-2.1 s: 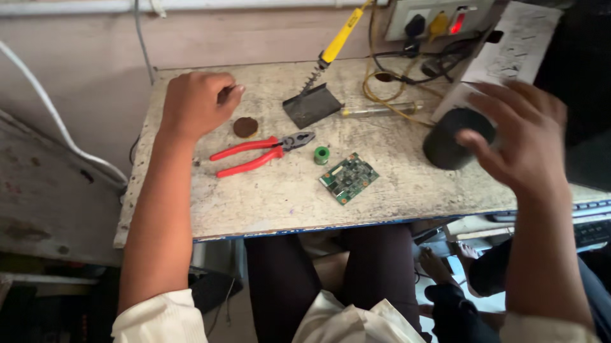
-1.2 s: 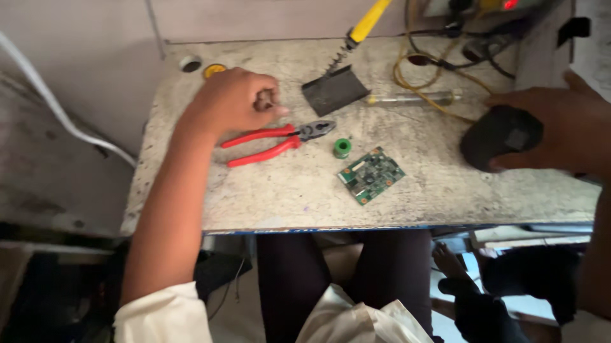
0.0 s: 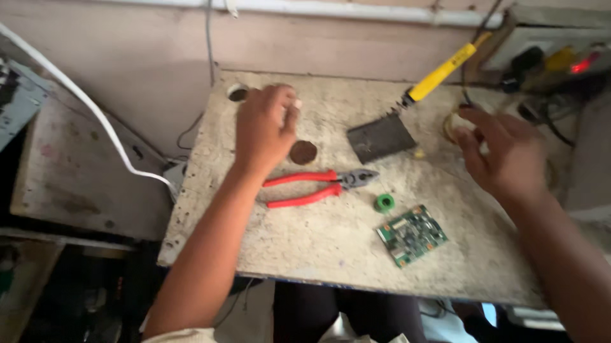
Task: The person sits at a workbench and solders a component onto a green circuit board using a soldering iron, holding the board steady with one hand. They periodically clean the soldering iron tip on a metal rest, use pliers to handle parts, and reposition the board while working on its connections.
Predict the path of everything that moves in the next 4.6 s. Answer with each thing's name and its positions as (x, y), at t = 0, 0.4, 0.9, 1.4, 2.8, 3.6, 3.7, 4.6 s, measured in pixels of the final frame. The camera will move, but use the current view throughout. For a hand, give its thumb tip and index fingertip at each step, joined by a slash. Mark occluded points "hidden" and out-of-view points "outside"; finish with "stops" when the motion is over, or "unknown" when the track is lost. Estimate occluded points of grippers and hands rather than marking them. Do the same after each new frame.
yellow soldering iron: (417, 93) (417, 93) (417, 93) (417, 93) (488, 129) (467, 150) stops
round tin of brown flux: (303, 152) (303, 152) (303, 152) hidden (351, 183) (355, 189) stops
left hand: (298, 99)/(294, 92) (318, 117)/(312, 114) (305, 117)/(298, 119) (334, 143)/(327, 133) (345, 202)/(354, 170) (347, 207)/(358, 172) stops
right hand: (461, 127)/(463, 109) (456, 128)/(460, 117) (454, 144)/(456, 135) (466, 77)/(456, 75) (558, 115)/(535, 119) (541, 128)/(519, 135) (542, 130)/(518, 136) (546, 135)/(519, 139)

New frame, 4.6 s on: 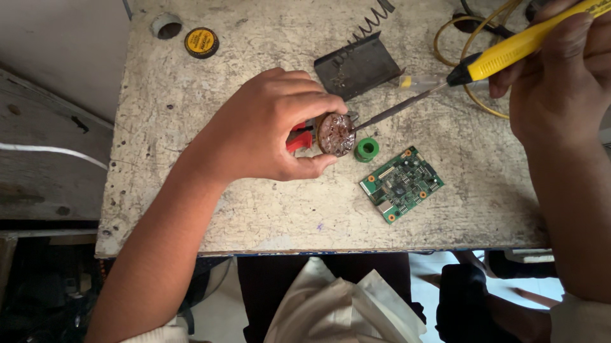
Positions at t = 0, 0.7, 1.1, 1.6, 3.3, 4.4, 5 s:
yellow soldering iron: (476, 68) (485, 72) (474, 73) (473, 75) (425, 59) (448, 73) (442, 84)
round tin of brown flux: (335, 134) (335, 133) (335, 135) (335, 136) (277, 131) (329, 135) (333, 139)
left hand: (328, 160)/(337, 114) (331, 159)/(336, 112) (329, 162)/(338, 114) (332, 160)/(340, 112) (277, 168)/(294, 126) (324, 158)/(332, 112) (331, 164)/(333, 112)
right hand: (580, 34)/(540, 47) (577, 37)/(543, 50) (564, 44)/(532, 51) (560, 47)/(522, 54) (514, 40)/(473, 61) (524, 72)/(495, 80) (521, 62)/(480, 68)

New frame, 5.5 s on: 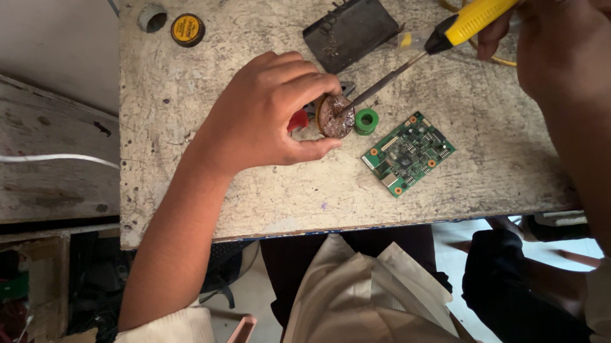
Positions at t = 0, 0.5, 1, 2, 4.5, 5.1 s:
yellow soldering iron: (455, 33) (459, 35) (463, 33) outside hidden hidden
round tin of brown flux: (335, 116) (336, 115) (338, 115) (279, 60) hidden hidden
left hand: (337, 143)/(332, 87) (338, 143)/(333, 86) (337, 145)/(334, 84) (288, 85)/(270, 44) unknown
right hand: (534, 3)/(494, 17) outside/(504, 3) outside/(508, 3) outside unknown

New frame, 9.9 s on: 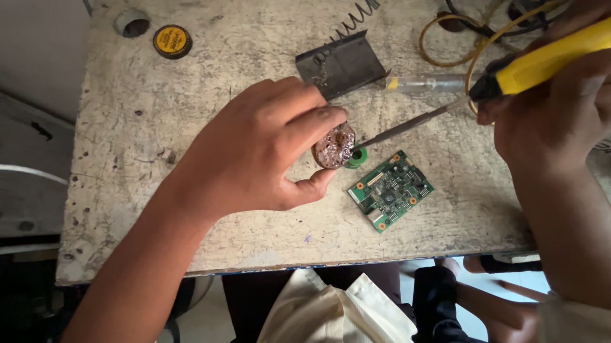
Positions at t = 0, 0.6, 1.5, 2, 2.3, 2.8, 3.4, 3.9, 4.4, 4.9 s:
yellow soldering iron: (508, 79) (511, 82) (512, 83) (510, 85) (506, 87) (506, 86) (508, 13) (456, 39) (435, 57) (420, 62)
round tin of brown flux: (334, 145) (335, 149) (335, 148) (335, 148) (335, 148) (335, 146) (263, 96) (237, 88) hidden hidden
left hand: (329, 173)/(337, 112) (330, 176)/(336, 116) (332, 176)/(335, 116) (330, 176)/(336, 117) (331, 177)/(335, 117) (329, 176)/(335, 116) (268, 121)/(257, 79) (246, 105)/(230, 56) (303, 125)/(295, 76) (303, 150)/(304, 102)
right hand: (609, 74)/(542, 61) (605, 75)/(539, 70) (601, 81)/(549, 66) (598, 85)/(556, 60) (597, 87)/(544, 58) (602, 83)/(546, 61) (562, 11)/(533, 23) (481, 44)/(499, 32) (443, 79)/(482, 47) (427, 82)/(465, 54)

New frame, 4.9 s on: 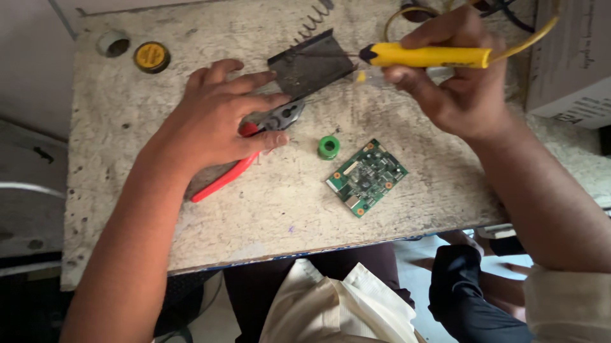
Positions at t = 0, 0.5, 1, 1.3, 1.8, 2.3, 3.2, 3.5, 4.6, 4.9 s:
yellow soldering iron: (380, 54) (402, 50) (404, 59) (409, 58) (434, 37) (447, 26) (428, 47) (399, 49) stops
red-handled pliers: (251, 136) (251, 136) (251, 136) (251, 136) (252, 140) (249, 138) (240, 121) stops
left hand: (284, 147)/(282, 102) (285, 148)/(283, 103) (289, 151)/(286, 98) (280, 160)/(260, 105) (224, 163)/(211, 152) (203, 165)/(210, 149) (222, 147)/(208, 106) (222, 145)/(210, 108) (222, 147)/(209, 110) (224, 150)/(209, 123)
right hand: (388, 72)/(420, 42) (417, 64)/(444, 32) (412, 75)/(449, 38) (430, 60)/(452, 23) (471, 49)/(460, 41) (485, 32)/(460, 37) (460, 36)/(457, 38) (423, 36)/(427, 35) (412, 31)/(407, 38) (415, 31)/(412, 39)

